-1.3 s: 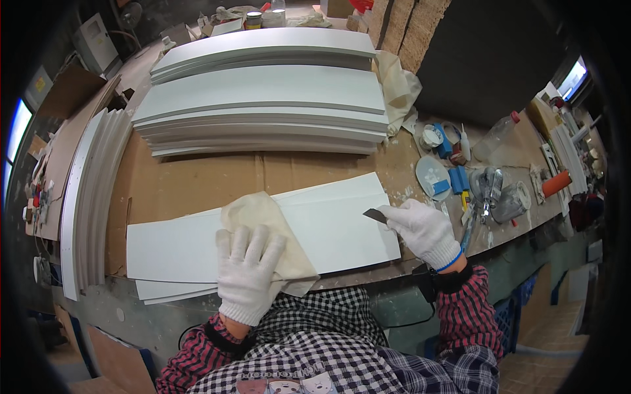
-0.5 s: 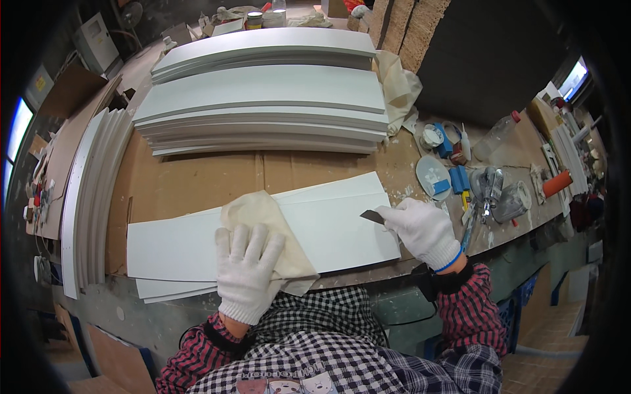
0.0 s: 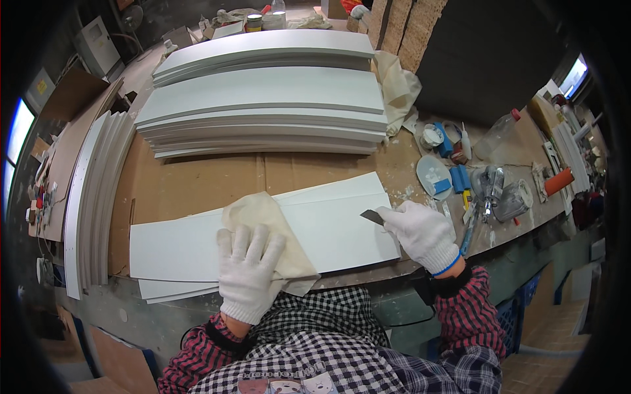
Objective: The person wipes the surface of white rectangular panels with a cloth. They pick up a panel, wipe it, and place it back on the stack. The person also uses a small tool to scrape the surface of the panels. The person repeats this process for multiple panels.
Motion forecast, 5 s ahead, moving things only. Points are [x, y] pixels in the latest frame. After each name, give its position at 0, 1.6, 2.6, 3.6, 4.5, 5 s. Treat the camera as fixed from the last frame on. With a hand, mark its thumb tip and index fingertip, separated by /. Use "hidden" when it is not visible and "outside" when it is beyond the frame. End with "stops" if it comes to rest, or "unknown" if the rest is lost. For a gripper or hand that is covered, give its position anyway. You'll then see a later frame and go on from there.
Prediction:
cream wiping cloth: [269, 234] [281, 236] [157, 241] [147, 308] [177, 331] [210, 326]
metal scraper blade: [374, 217] [417, 225] hidden hidden [415, 239] [415, 239]
white rectangular panel: [266, 243] [267, 236] [265, 221] [256, 227] [249, 230] [249, 230]
clear plastic bottle with red cap: [496, 136] [496, 136] [496, 136] [496, 136] [496, 136] [489, 123]
left hand: [282, 278]/[277, 239] [290, 279]/[288, 246] [141, 240]/[137, 230] [129, 292]/[118, 279] [165, 330]/[167, 308] [194, 322]/[197, 319]
right hand: [389, 225]/[389, 218] [421, 234]/[423, 227] [389, 232]/[388, 209] [375, 218]/[377, 195] [499, 130]/[514, 134] unknown

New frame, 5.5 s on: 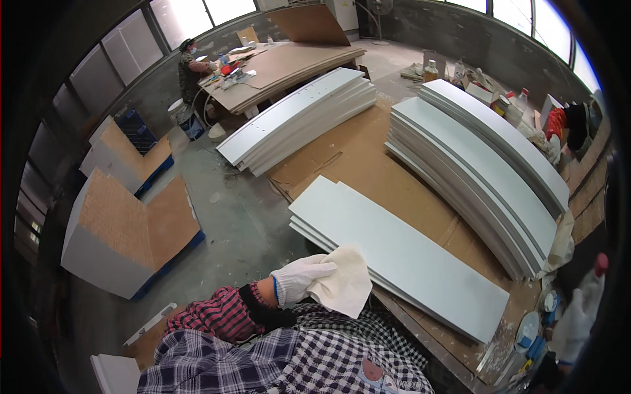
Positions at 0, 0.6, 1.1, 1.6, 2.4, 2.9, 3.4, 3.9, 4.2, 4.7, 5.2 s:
cream wiping cloth: [344, 282] [357, 300] [357, 295] [364, 292] [390, 301] [439, 235] [319, 204] [359, 225] [345, 211] [498, 292] [497, 290]
clear plastic bottle with red cap: [586, 300] [432, 306] [499, 295] hidden [576, 329] stops
left hand: [334, 266]/[343, 263] [346, 309]/[370, 279] [338, 297]/[362, 271] [355, 296]/[369, 268] [375, 307]/[396, 280] [287, 203]/[287, 191] [302, 214]/[307, 212] [303, 215]/[309, 213] [288, 209]/[297, 207] stops
right hand: [583, 292]/[597, 271] [402, 314]/[401, 281] [489, 299]/[520, 265] unknown

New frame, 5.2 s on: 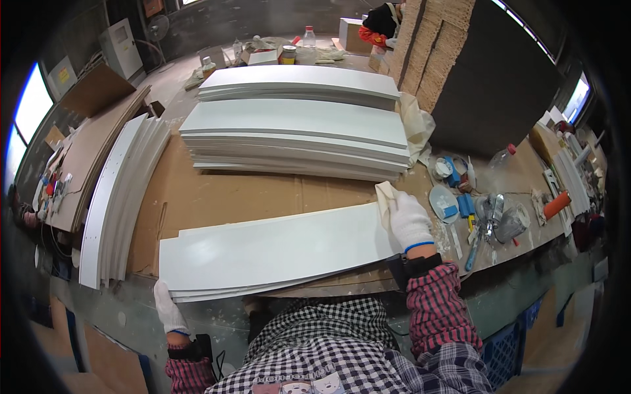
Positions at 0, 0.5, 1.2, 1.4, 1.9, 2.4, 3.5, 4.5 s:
cream wiping cloth: [386, 202] [228, 267] [318, 236] [383, 216] [345, 229] [344, 233] stops
small blue block tool: [450, 211] [450, 211] [450, 211] [450, 211] [450, 211] [447, 215] [447, 163] [461, 169]
left hand: [160, 283]/[166, 275] [159, 281]/[163, 275] [156, 283]/[163, 276] [159, 281]/[155, 274] [352, 266]/[351, 239] [347, 264]/[345, 247] [342, 258]/[347, 238] [340, 262]/[346, 238]
right hand: [393, 202]/[397, 204] [216, 288]/[217, 282] [311, 243]/[312, 236] [383, 221]/[387, 215] [388, 223]/[387, 208] [441, 218]/[457, 212] [449, 168]/[450, 160] [456, 173]/[460, 169]

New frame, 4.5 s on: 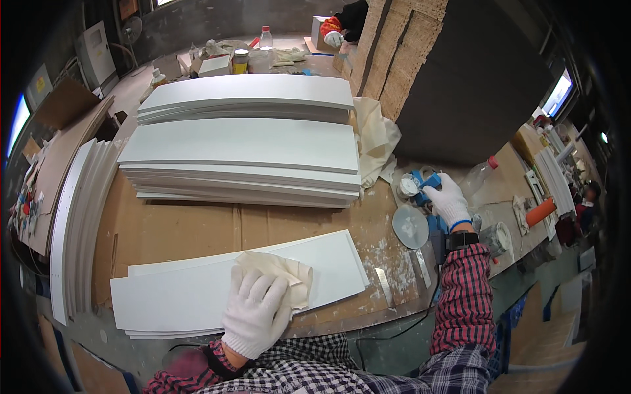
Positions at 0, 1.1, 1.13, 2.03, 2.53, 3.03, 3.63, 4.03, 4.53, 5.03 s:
cream wiping cloth: [279, 278] [279, 277] [279, 277] [280, 276] [281, 277] [275, 272] [380, 237] [317, 264] [200, 300] [408, 245]
white rectangular panel: [242, 288] [236, 290] [236, 289] [238, 288] [237, 289] [236, 291] [230, 290] [225, 301] [230, 296] [218, 300]
small blue block tool: [431, 183] [381, 214] [374, 216] [362, 218] [417, 227] stops
left hand: [281, 306]/[283, 283] [282, 305]/[283, 284] [281, 305]/[284, 284] [282, 305]/[284, 283] [283, 305]/[284, 285] [255, 310]/[244, 274] [222, 295]/[202, 268] [213, 340]/[189, 302] [168, 336]/[153, 306] [162, 334]/[150, 319]
right hand: [425, 189]/[430, 182] [380, 221]/[383, 210] [375, 223]/[378, 212] [361, 228]/[365, 214] [415, 229]/[431, 206] [266, 315]/[265, 274] [376, 246]/[380, 234] [313, 272]/[320, 246] [203, 313]/[203, 301] [410, 241]/[410, 223]

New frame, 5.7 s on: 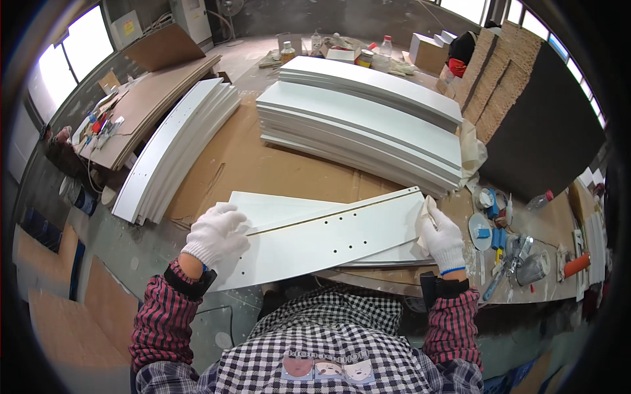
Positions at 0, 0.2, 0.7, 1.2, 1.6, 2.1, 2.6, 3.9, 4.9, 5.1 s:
cream wiping cloth: [426, 222] [432, 210] [266, 234] [291, 212] [436, 202] [398, 214] [429, 217] [426, 207] stops
white rectangular panel: [317, 241] [304, 247] [297, 247] [301, 246] [308, 244] [311, 239] [303, 233] [333, 246] stops
small blue block tool: [483, 233] [483, 233] [483, 233] [483, 233] [483, 233] [483, 233] [483, 233] [488, 231] [447, 202] [446, 202]
left hand: [242, 240]/[235, 221] [185, 238]/[179, 223] [177, 268]/[209, 258] [198, 274]/[205, 262] [192, 272]/[203, 263] [215, 277]/[236, 273] [189, 264]/[201, 257] [222, 262]/[235, 255] stops
right hand: [429, 216]/[433, 204] [430, 211]/[433, 203] [263, 250]/[263, 238] [291, 226]/[295, 218] [429, 206]/[434, 199] [395, 228]/[399, 219] [435, 222]/[439, 209] [485, 235]/[495, 229] [443, 208]/[449, 199] [444, 208]/[450, 199]

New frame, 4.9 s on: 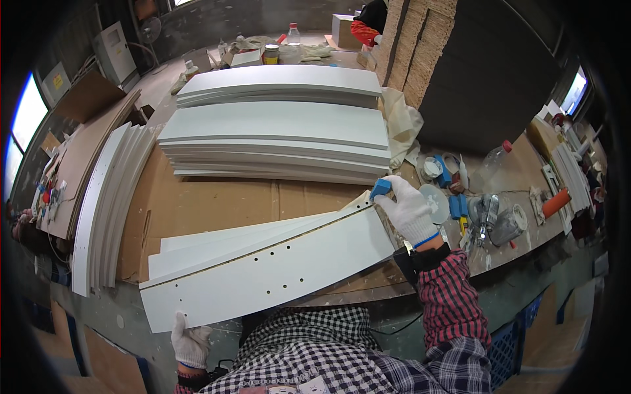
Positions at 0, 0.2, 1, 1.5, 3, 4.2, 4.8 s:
cream wiping cloth: [357, 201] [357, 201] [357, 201] [357, 201] [331, 225] [359, 214] [186, 308]
white rectangular panel: [273, 267] [273, 266] [269, 271] [222, 269] [89, 223] stops
white rectangular panel: [217, 251] [217, 251] [217, 251] [217, 251] [268, 249] [271, 241] [285, 241]
small blue block tool: [381, 189] [380, 189] [440, 200] hidden [434, 209] stops
left hand: [174, 312]/[185, 302] [174, 311]/[186, 301] [178, 312]/[189, 302] [145, 319]/[154, 304] [145, 284]/[153, 278] [169, 301]/[165, 291] [179, 321]/[177, 310]
right hand: [378, 196]/[383, 184] [379, 196]/[384, 183] [439, 203]/[457, 189] [431, 200]/[435, 183] [327, 229]/[334, 213] [355, 217]/[356, 206] [186, 301]/[180, 290]

